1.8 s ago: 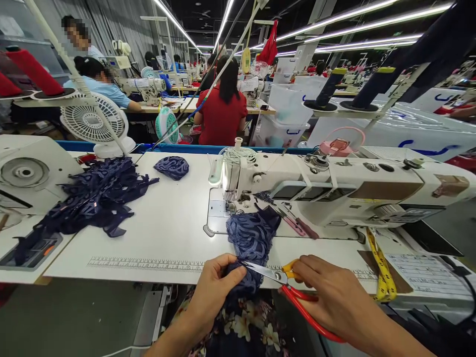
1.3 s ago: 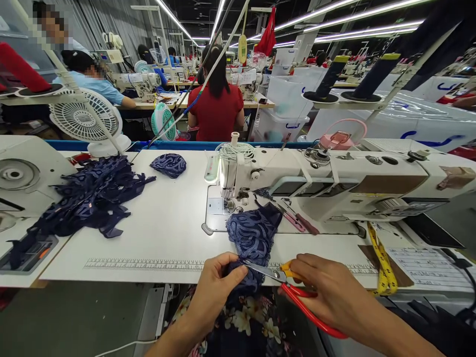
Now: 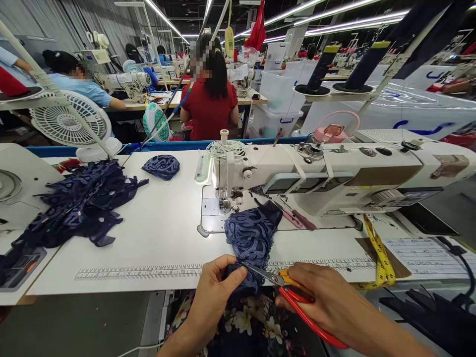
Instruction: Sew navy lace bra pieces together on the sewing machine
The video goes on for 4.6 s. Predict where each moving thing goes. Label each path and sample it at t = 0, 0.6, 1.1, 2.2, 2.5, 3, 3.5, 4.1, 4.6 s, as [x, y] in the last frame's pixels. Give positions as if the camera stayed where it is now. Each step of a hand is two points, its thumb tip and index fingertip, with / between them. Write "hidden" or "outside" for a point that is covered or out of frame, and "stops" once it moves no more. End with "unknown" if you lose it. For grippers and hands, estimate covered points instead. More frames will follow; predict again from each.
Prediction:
red and yellow handled scissors: [286, 284] [286, 286] [287, 286] [286, 284] [286, 283] [287, 287] [286, 288] [252, 265] [210, 320]
navy lace bra: [251, 243] [251, 242] [253, 242] [253, 240] [253, 240] [252, 241] [253, 240] [251, 277] [262, 275]
left hand: [248, 267]/[245, 276] [248, 269]/[245, 276] [249, 269]/[249, 276] [242, 262]/[244, 278] [244, 262]/[243, 281] [243, 263]/[244, 280] [243, 264]/[243, 281] [243, 285]/[244, 285] [221, 250]/[229, 253]
right hand: [277, 294]/[306, 298] [279, 296]/[308, 302] [281, 299]/[310, 305] [280, 301]/[302, 296] [280, 299]/[299, 294] [281, 300]/[308, 305] [282, 301]/[307, 310] [259, 283]/[263, 268] [231, 300]/[225, 309]

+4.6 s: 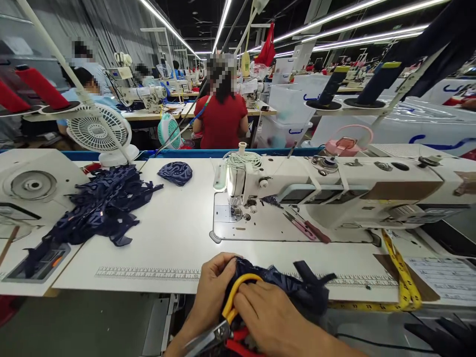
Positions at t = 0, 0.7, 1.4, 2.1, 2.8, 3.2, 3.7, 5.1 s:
red and yellow handled scissors: [227, 327] [268, 279] [268, 277] [289, 289] [289, 289] [290, 288] [292, 291] [363, 255]
navy lace bra: [279, 285] [249, 303] [254, 317] [253, 319] [255, 319] [259, 321] [259, 321] [235, 307]
left hand: [238, 257]/[244, 261] [244, 271]/[247, 280] [252, 279]/[254, 287] [249, 275]/[249, 285] [251, 276]/[250, 286] [252, 277]/[252, 287] [254, 279]/[254, 289] [229, 266]/[220, 272]
right hand: [247, 308]/[241, 318] [268, 280]/[278, 281] [260, 280]/[270, 280] [300, 290]/[298, 287] [305, 288]/[301, 288] [307, 283]/[303, 286] [310, 292]/[302, 290] [365, 253]/[370, 257]

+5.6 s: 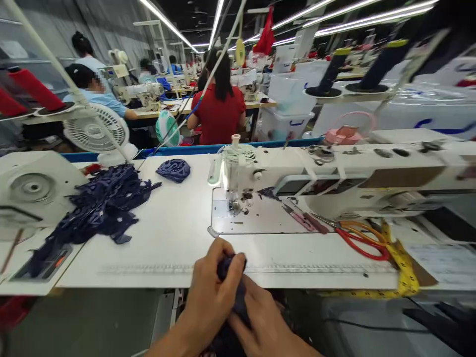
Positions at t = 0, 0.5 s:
navy lace bra: [234, 293] [230, 239]
left hand: [236, 253]/[229, 265] [195, 233]/[192, 221]
right hand: [228, 324]/[217, 295] [280, 230]/[274, 224]

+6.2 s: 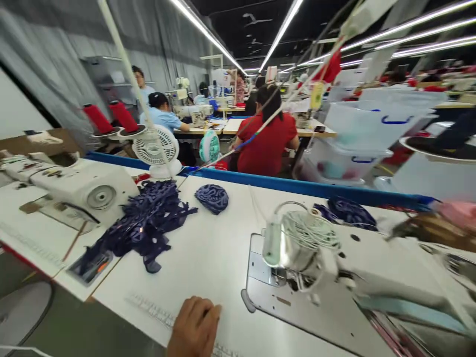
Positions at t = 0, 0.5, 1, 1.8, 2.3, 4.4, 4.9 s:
navy lace bra cup piece: [212, 197] [205, 195] [210, 197] [231, 319] [241, 268] [251, 256] [253, 256]
left hand: [209, 315]/[221, 310] [217, 201]/[218, 198] [206, 181]/[204, 179] [243, 307]/[236, 292] [252, 286]/[265, 289] [250, 274]/[266, 279] [250, 266]/[262, 271]

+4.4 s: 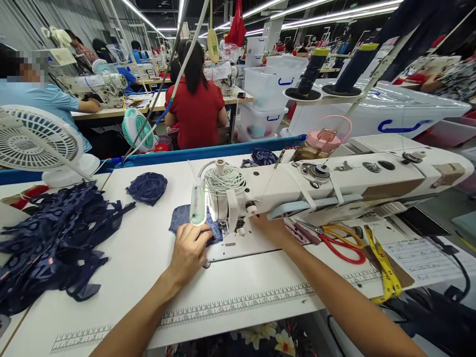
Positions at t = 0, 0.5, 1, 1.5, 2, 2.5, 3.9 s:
left hand: [200, 238]/[213, 235] [197, 232]/[209, 231] [196, 227]/[202, 227] [220, 239]/[217, 248] [219, 239]/[217, 248] [214, 234]/[216, 239] [206, 240]/[219, 239]

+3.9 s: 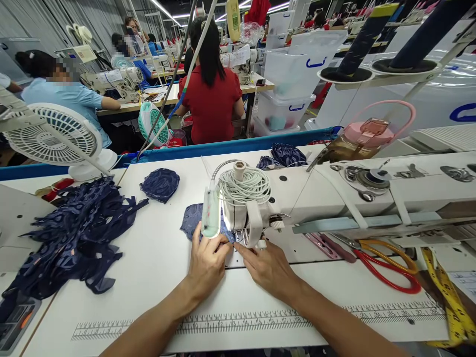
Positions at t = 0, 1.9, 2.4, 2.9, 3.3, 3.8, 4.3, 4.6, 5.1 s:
navy lace bra cup piece: [205, 224] [204, 224] [203, 218] [203, 217] [202, 216] [202, 215] [202, 217] [201, 215] [194, 230]
left hand: [218, 247]/[231, 247] [223, 246]/[232, 246] [217, 243]/[232, 237] [213, 244]/[230, 236] [215, 243]/[230, 236] [212, 243]/[230, 235] [214, 246]/[231, 239] [215, 241]/[230, 234] [209, 243]/[218, 243]
right hand: [249, 251]/[236, 242] [250, 229]/[259, 237] unknown

